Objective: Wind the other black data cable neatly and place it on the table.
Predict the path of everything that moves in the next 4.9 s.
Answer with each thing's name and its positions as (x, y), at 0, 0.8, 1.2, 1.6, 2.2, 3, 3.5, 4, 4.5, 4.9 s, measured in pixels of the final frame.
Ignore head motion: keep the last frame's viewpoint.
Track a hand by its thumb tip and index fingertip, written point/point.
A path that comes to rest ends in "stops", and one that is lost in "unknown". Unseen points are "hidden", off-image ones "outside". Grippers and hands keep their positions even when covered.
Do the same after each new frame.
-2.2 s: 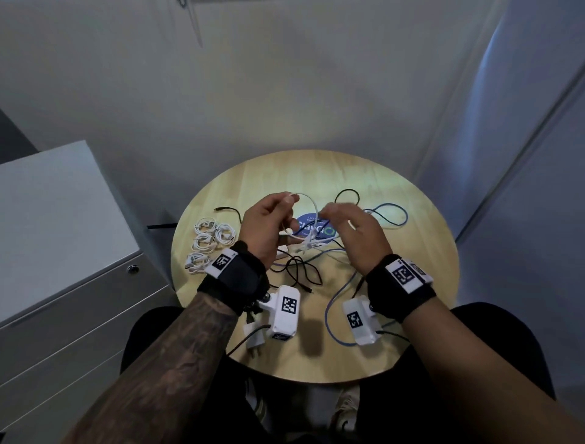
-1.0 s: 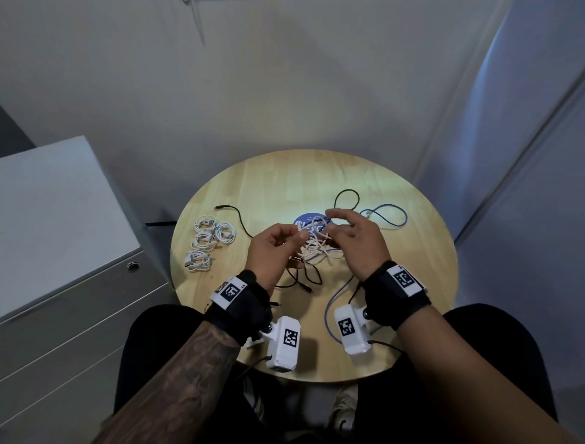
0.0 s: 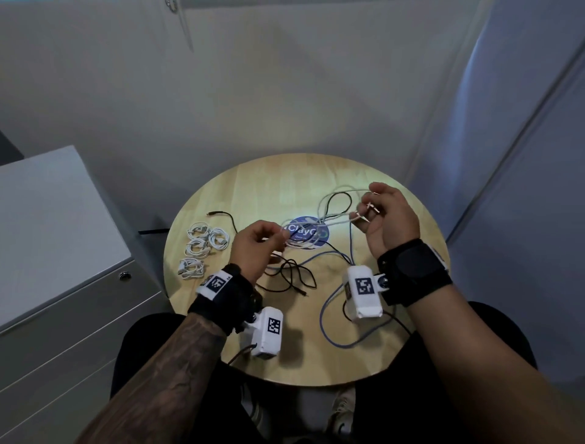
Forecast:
white data cable: (320, 222) (300, 216) (264, 202) (319, 191) (310, 202) (283, 260) (298, 235) (294, 247) (277, 234) (302, 243)
left hand: (288, 234)/(283, 237) (262, 194)/(269, 197) (216, 187)/(217, 188) (297, 185)/(303, 187) (301, 199)/(311, 215) (274, 238)/(284, 238) (290, 233)/(303, 234) (290, 242)/(298, 251) (266, 211)/(274, 206) (298, 240)/(306, 256)
right hand: (368, 201)/(372, 189) (312, 230)/(307, 242) (382, 223)/(375, 217) (320, 201)/(329, 196) (320, 197)/(316, 203) (302, 260)/(307, 272) (310, 232)/(307, 239) (302, 247)/(306, 255) (291, 271)/(281, 273) (318, 242)/(310, 243)

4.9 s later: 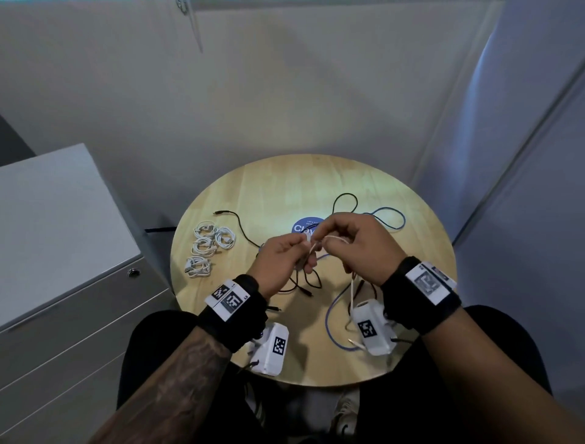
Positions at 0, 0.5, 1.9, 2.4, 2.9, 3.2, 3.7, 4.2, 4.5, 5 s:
white data cable: (310, 244) (284, 240) (303, 259) (292, 260) (309, 242) (307, 247) (311, 247) (308, 253) (305, 252) (306, 247)
left hand: (306, 241)/(314, 257) (269, 217)/(279, 212) (302, 249)/(306, 269) (295, 240)/(294, 258) (302, 237)/(310, 251) (302, 233)/(311, 247) (304, 245)/(309, 241) (299, 239)/(307, 242) (297, 236)/(306, 241) (294, 233)/(306, 229)
right hand: (327, 243)/(318, 244) (296, 268)/(286, 274) (309, 251)/(308, 252) (307, 257)/(300, 250) (309, 252)/(311, 245) (316, 248)/(312, 242) (321, 242)/(316, 237) (318, 238)/(313, 234) (308, 241)/(312, 234) (320, 250)/(308, 238)

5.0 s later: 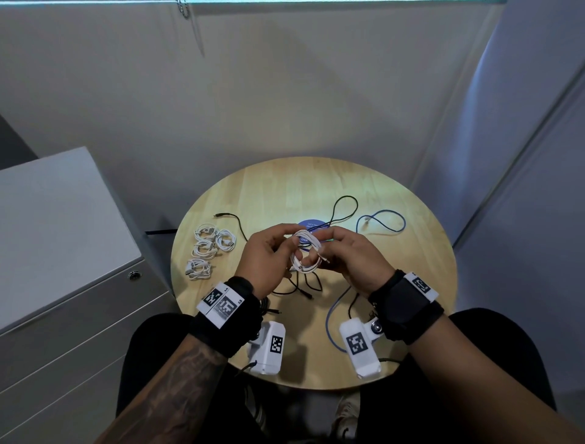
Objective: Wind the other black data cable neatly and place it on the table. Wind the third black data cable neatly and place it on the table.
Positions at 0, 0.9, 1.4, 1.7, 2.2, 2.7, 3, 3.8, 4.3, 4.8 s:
white data cable: (306, 250) (311, 245) (301, 242) (297, 248) (294, 251) (258, 254) (232, 266) (238, 267) (243, 271) (249, 246)
left hand: (295, 236)/(306, 231) (301, 231)/(314, 229) (289, 224)/(300, 230) (285, 227)/(294, 231) (283, 246)/(289, 243) (248, 250)/(254, 245) (222, 263)/(221, 259) (233, 266)/(241, 266) (238, 277)/(236, 280) (246, 250)/(252, 254)
right hand: (320, 252)/(309, 240) (318, 226)/(315, 229) (309, 233)/(305, 231) (303, 235)/(304, 249) (304, 241)/(300, 238) (271, 249)/(268, 248) (314, 273)/(310, 266) (334, 276)/(332, 268) (332, 276)/(331, 268) (320, 260)/(319, 254)

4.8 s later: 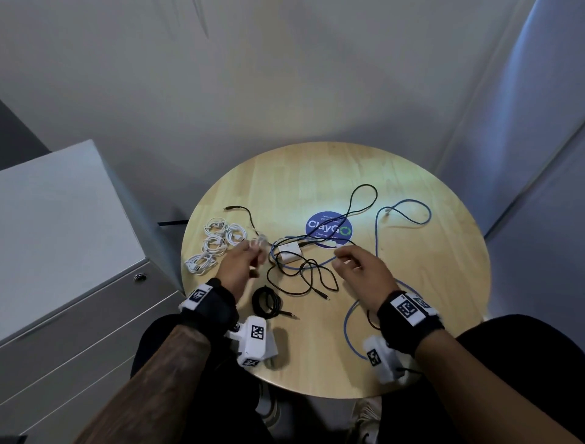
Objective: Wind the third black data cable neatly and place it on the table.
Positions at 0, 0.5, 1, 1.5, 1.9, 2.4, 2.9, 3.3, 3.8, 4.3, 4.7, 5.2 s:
white data cable: (259, 245) (306, 276) (314, 291) (308, 289) (309, 284) (305, 278) (237, 263) (239, 263) (241, 261) (241, 261) hidden hidden
black data cable: (302, 274) (302, 274) (302, 274) (302, 274) (302, 274) (302, 274) (302, 274) (302, 274) (318, 276) (324, 258) (346, 200) (345, 167)
left hand: (256, 249)/(262, 254) (301, 268)/(307, 276) (306, 284)/(311, 281) (301, 279)/(308, 277) (299, 275)/(308, 272) (293, 274)/(301, 270) (229, 265)/(227, 267) (231, 257)/(222, 263) (311, 266)/(308, 263) (309, 249)/(319, 246) (302, 193)/(309, 189) (260, 158)/(270, 160)
right hand: (336, 261)/(334, 254) (317, 270)/(317, 269) (323, 269)/(316, 262) (314, 287)/(311, 278) (314, 275)/(314, 277) (305, 267)/(316, 277) (331, 259)/(332, 260) (335, 260)/(333, 262) (363, 269)/(361, 265) (365, 249)/(372, 237) (366, 190)/(361, 196) (437, 158)/(435, 156)

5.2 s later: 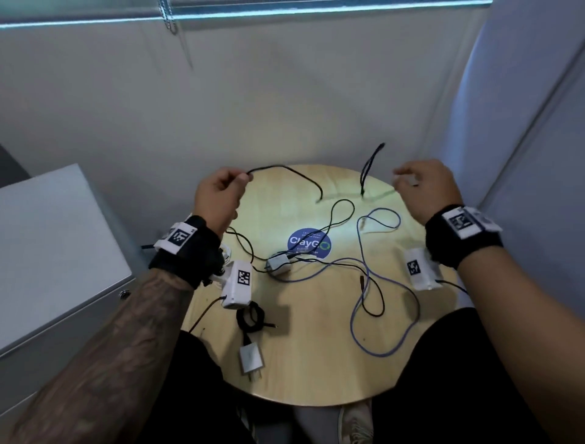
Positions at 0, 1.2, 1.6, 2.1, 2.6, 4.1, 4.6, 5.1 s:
black data cable: (315, 183) (324, 157) (354, 129) (322, 154) (350, 138) (282, 306) (273, 298) (260, 289)
left hand: (242, 178)/(251, 179) (320, 159)/(328, 157) (298, 204)/(302, 208) (310, 184)/(314, 183) (294, 204)/(301, 210) (297, 298)/(304, 300) (285, 276)/(292, 272) (287, 266)/(294, 267)
right hand: (396, 175)/(394, 174) (321, 156)/(321, 140) (403, 81)/(394, 68) (332, 137)/(345, 149) (389, 108)/(388, 85) (312, 299)/(311, 305) (304, 297)/(296, 294) (305, 280)/(305, 285)

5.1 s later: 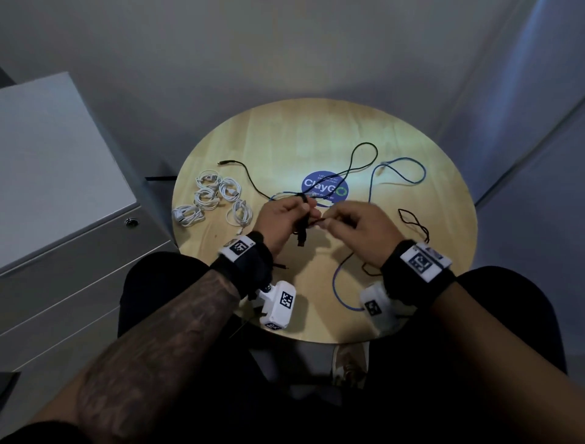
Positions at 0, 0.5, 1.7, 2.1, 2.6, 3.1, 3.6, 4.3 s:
black data cable: (304, 222) (305, 214) (312, 226) (291, 221) (326, 224) (286, 195) (288, 214) (299, 187)
left hand: (306, 208)/(313, 209) (295, 193)/(302, 189) (297, 203)/(304, 201) (279, 200)/(287, 197) (322, 210)/(330, 223) (263, 178)/(269, 176) (285, 199)/(292, 194) (284, 175)/(291, 169)
right hand: (325, 223)/(326, 230) (316, 225)/(306, 223) (318, 230)/(315, 240) (307, 257)/(311, 262) (342, 205)/(335, 199) (328, 219)/(321, 228) (305, 253)/(304, 254) (347, 199)/(339, 203)

